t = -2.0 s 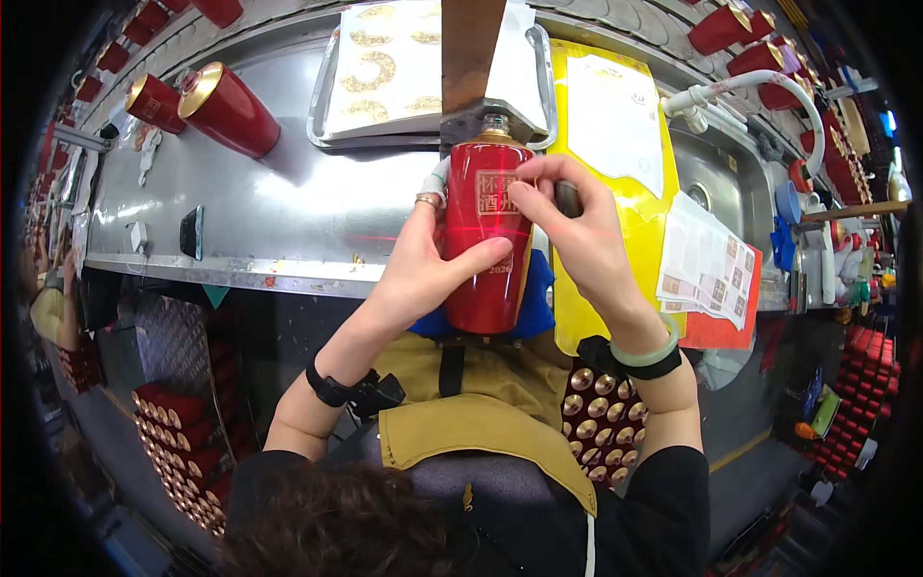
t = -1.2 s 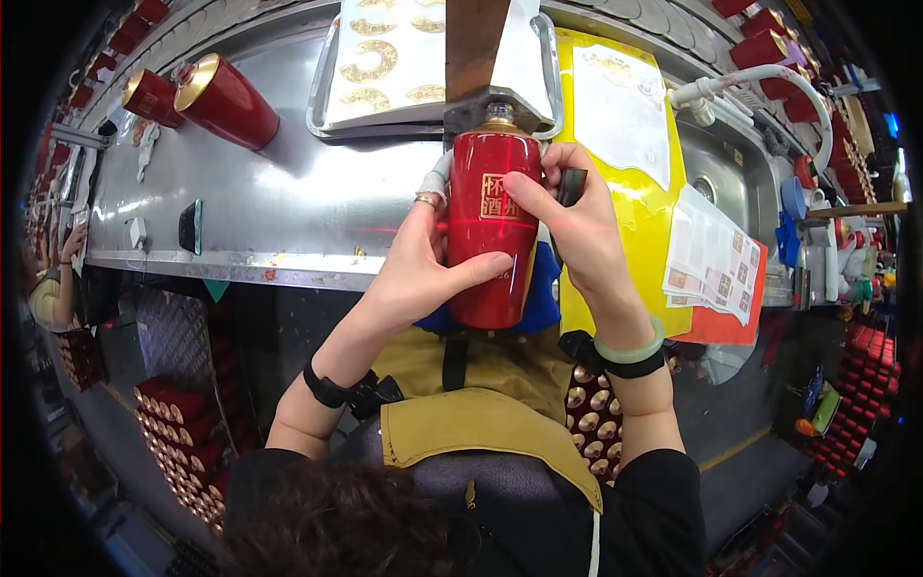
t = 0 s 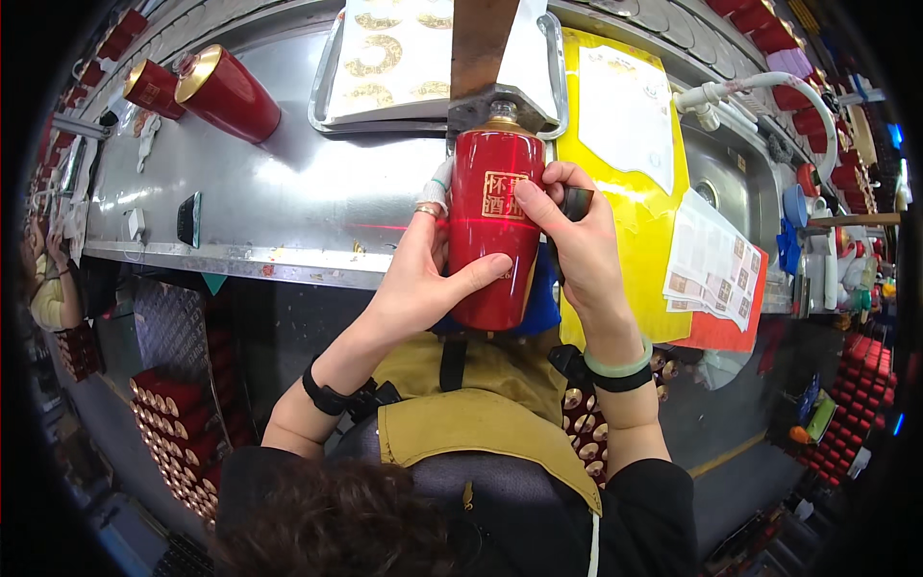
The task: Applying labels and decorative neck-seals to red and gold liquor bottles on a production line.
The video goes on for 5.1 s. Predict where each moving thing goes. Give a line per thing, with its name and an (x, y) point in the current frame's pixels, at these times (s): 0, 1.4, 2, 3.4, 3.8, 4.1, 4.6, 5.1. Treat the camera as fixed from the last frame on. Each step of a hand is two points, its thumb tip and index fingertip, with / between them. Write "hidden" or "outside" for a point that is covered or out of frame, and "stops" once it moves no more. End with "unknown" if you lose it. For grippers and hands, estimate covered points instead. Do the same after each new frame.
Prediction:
dark flat scraper card: (575, 203) (566, 206) (519, 323) (542, 296) (565, 189) stops
left hand: (507, 261)/(463, 172) (502, 256)/(466, 175) (504, 256)/(460, 167) (505, 259)/(458, 165) (512, 264)/(470, 190) (510, 262)/(470, 188) (509, 265)/(462, 178) (509, 266)/(463, 179)
right hand: (517, 186)/(537, 179) (536, 189)/(540, 173) (527, 300)/(524, 278) (548, 272)/(540, 250) (517, 173)/(534, 186) (515, 174)/(533, 185) (507, 182)/(535, 184) (508, 183)/(536, 183)

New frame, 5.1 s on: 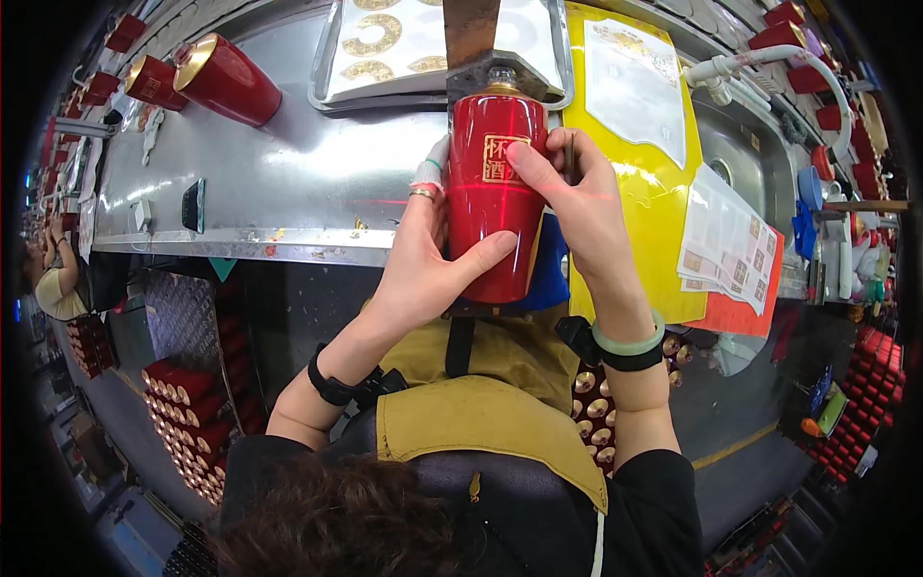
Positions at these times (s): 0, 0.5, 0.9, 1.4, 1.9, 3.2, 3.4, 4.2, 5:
dark flat scraper card: (570, 156) (497, 175) (522, 166) (587, 125) (584, 172) (573, 165) (572, 170) (566, 149) (598, 167)
left hand: (512, 238)/(463, 151) (513, 243)/(464, 156) (512, 246)/(458, 148) (487, 189)/(457, 125) (475, 223)/(461, 130) (495, 163)/(452, 98) (520, 214)/(450, 101) (465, 118)/(472, 89) (503, 226)/(465, 130)
right hand: (509, 151)/(540, 153) (539, 179)/(527, 152) (550, 196)/(525, 189) (571, 102)/(570, 79) (544, 155)/(542, 120) (515, 158)/(534, 115) (510, 177)/(537, 114) (529, 148)/(540, 110) (619, 133)/(595, 102)

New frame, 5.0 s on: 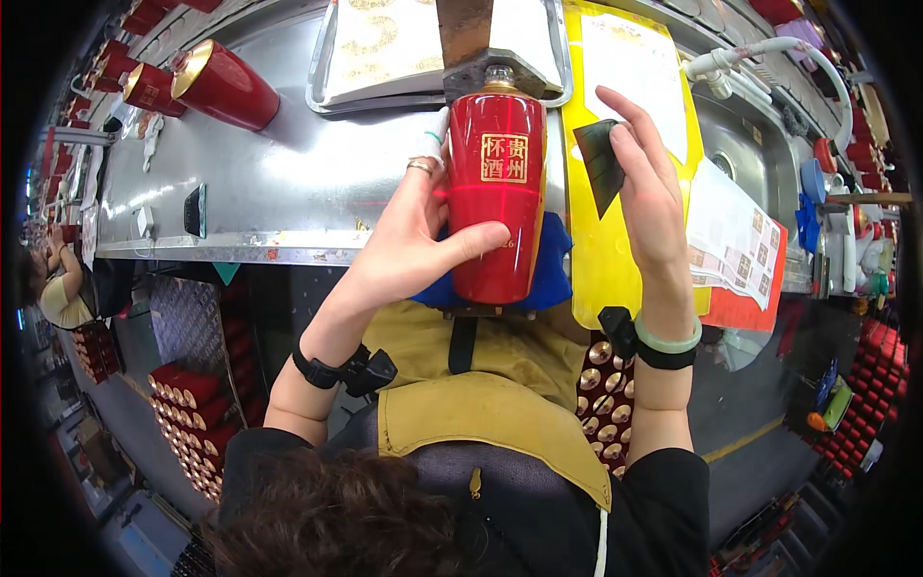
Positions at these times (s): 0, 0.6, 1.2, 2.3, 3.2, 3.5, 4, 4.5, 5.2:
red liquor bottle with gold top and square label: (496, 193) (498, 188) (493, 188) (735, 403) (831, 266) (830, 271) (831, 263) (832, 289) (835, 269)
red liquor bottle with gold top: (226, 85) (226, 85) (226, 85) (226, 85) (226, 85) (226, 85) (226, 85) (226, 85) (231, 129)
dark flat scraper card: (598, 163) (590, 131) (577, 89) hidden hidden hidden hidden hidden hidden
left hand: (504, 224)/(463, 128) (407, 140)/(454, 115) (365, 132)/(446, 134) (607, 366)/(644, 213) (328, 144)/(336, 107) (328, 137)/(338, 104) (342, 131)/(351, 94) (309, 132)/(264, 87) (251, 116)/(212, 104)
right hand: (619, 128)/(594, 97) (504, 324)/(467, 319) (549, 136)/(531, 116) (745, 290)/(752, 263) (853, 270)/(854, 270) (857, 271)/(859, 282) (855, 257)/(858, 270) (850, 258)/(853, 259) (625, 90)/(602, 72)

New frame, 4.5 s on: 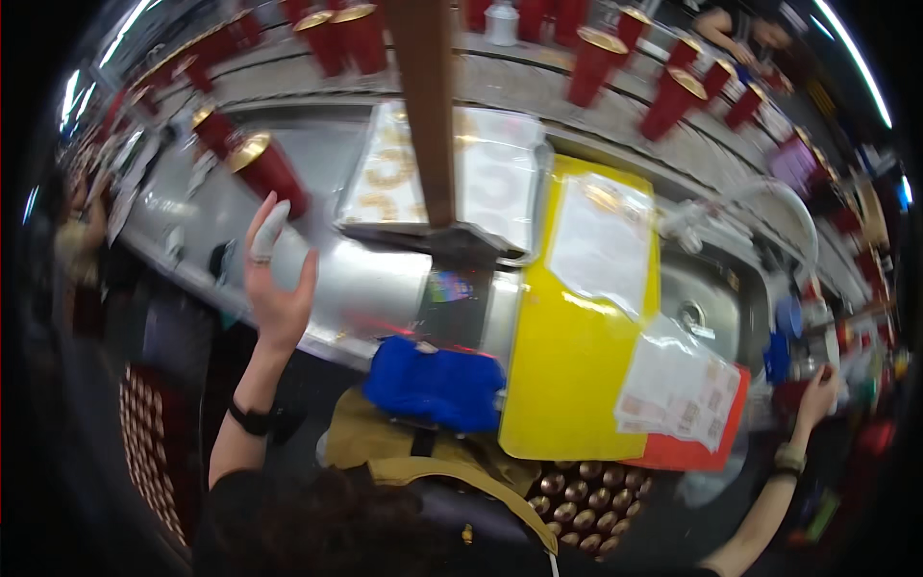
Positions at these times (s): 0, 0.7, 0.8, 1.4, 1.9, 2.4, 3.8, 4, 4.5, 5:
red liquor bottle with gold top and square label: (796, 397) (793, 377) stops
red liquor bottle with gold top: (268, 173) (247, 219) (255, 246) (366, 298) (365, 283) (324, 232) (360, 281) (352, 284) (338, 290) (337, 288)
dark flat scraper card: hidden hidden hidden hidden hidden (569, 348) (499, 358) (487, 357) (453, 346) (401, 341)
gold C-shaped neck decal: hidden hidden hidden (506, 212) (543, 204) (555, 269) (479, 302) (465, 302) (432, 290) (347, 308)
left hand: (303, 253)/(276, 209) (266, 217)/(238, 191) (282, 251)/(251, 219) (396, 330)/(362, 270) (390, 329)/(347, 237) (271, 202)/(336, 187) (341, 336)/(364, 228) (368, 346)/(348, 218) (343, 332)/(305, 221) (313, 320)/(286, 269)
right hand: (817, 360)/(821, 359) (564, 246)/(544, 230) (530, 219)/(498, 208) (534, 212)/(519, 212) (548, 194)/(560, 202) (575, 273)/(548, 276) (460, 322)/(473, 281) (449, 319)/(462, 278) (407, 318)/(423, 264) (348, 332)/(357, 293)

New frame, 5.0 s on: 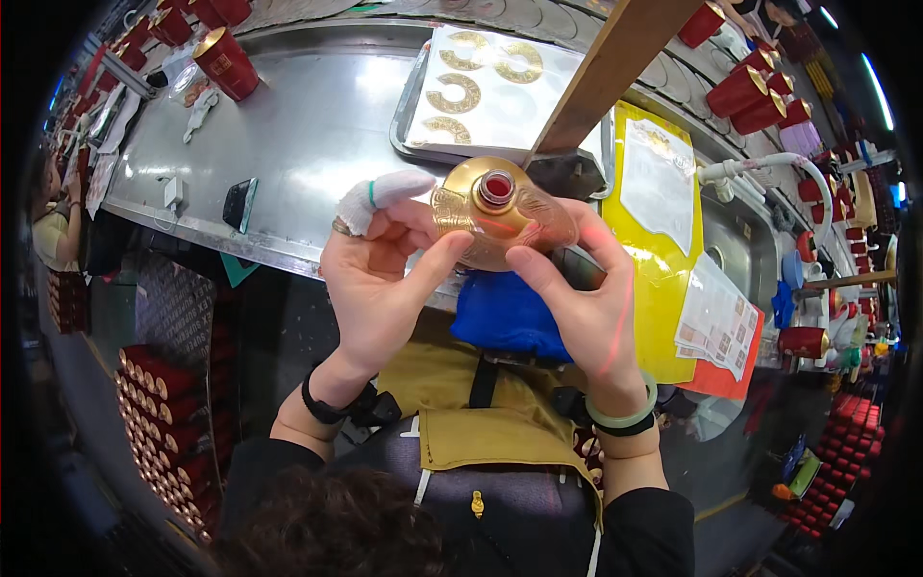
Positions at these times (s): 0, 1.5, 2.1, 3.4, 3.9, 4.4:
dark flat scraper card: (580, 268) (568, 238) stops
left hand: (459, 244)/(424, 180) (461, 222)/(429, 143) (462, 206)/(431, 158) unknown
right hand: (510, 258)/(520, 213) (525, 216)/(543, 166) (526, 208)/(548, 165) stops

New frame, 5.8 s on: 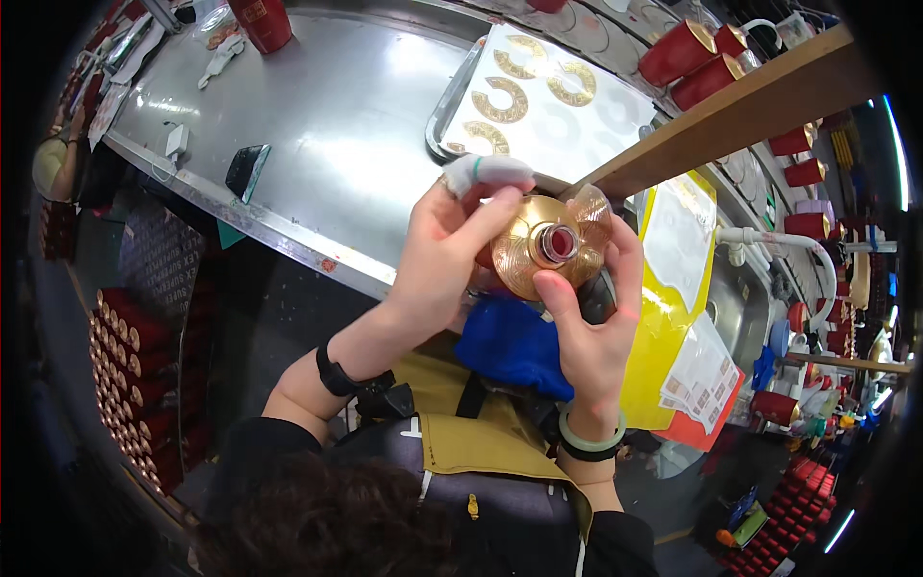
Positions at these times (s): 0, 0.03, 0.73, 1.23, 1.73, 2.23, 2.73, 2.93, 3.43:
dark flat scraper card: (594, 299) (595, 298) (597, 295) (599, 298) (612, 300) (614, 305) (615, 304) (614, 304) (616, 297)
gold C-shaped neck decal: (545, 271) (547, 271) (545, 272) (552, 271) (564, 261) (565, 253) (560, 255) (555, 255) (550, 260)
left hand: (515, 204)/(521, 172) (507, 203)/(516, 173) (506, 218)/(543, 195) (549, 310)/(507, 212) (570, 280)/(540, 210) (559, 273)/(557, 260) (552, 276)/(515, 199) (550, 278)/(507, 197) (550, 281)/(531, 229)
right hand: (536, 274)/(588, 218) (536, 274)/(588, 218) (536, 278)/(589, 218) (537, 275)/(593, 214) (574, 266)/(605, 228) (580, 263)/(601, 232) (572, 266)/(599, 236) (571, 263)/(596, 235) (569, 262)/(604, 230)

